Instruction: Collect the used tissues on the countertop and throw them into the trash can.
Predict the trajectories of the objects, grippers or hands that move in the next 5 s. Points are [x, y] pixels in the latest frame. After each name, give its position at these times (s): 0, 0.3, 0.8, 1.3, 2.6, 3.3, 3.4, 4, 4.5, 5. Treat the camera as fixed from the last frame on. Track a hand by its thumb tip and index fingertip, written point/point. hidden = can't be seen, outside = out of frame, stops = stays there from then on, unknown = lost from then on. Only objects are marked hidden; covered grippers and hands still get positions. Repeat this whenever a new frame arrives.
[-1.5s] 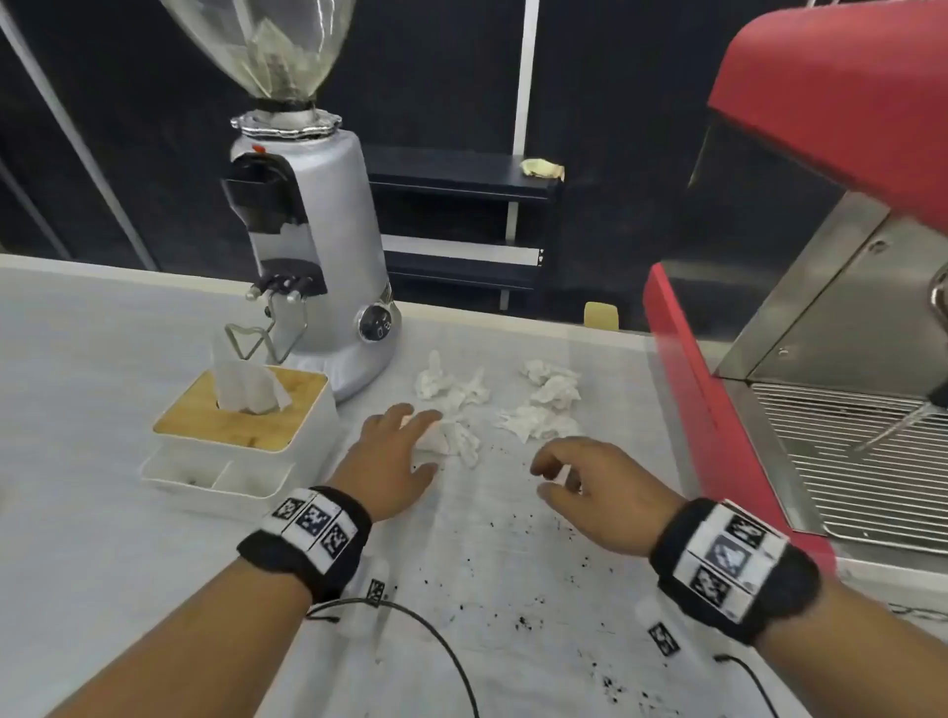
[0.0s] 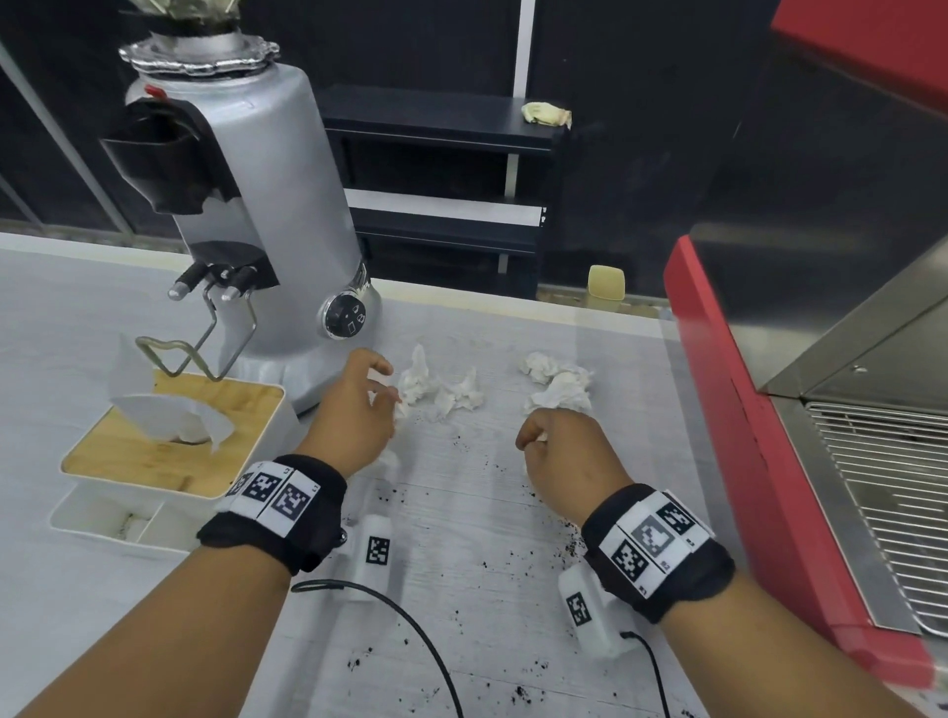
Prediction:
crumpled white tissue: [415, 379] [415, 379] [403, 355] [400, 373] [486, 323] [490, 401] [514, 421] outside hidden hidden
crumpled white tissue wad: [558, 382] [558, 382] [558, 382] [558, 382] [552, 392] [597, 440] [631, 472] outside hidden hidden
left hand: [387, 387]/[390, 376] [427, 375]/[422, 344] [397, 373]/[390, 390] [390, 371]/[414, 370] [479, 341]/[462, 342] [516, 397]/[520, 405] [544, 418]/[542, 434] outside unknown
right hand: [544, 438]/[517, 447] [548, 443]/[516, 455] [452, 405]/[458, 365] [464, 393]/[471, 393] [528, 387]/[568, 351] [579, 448]/[578, 414] [622, 477]/[612, 446] outside unknown

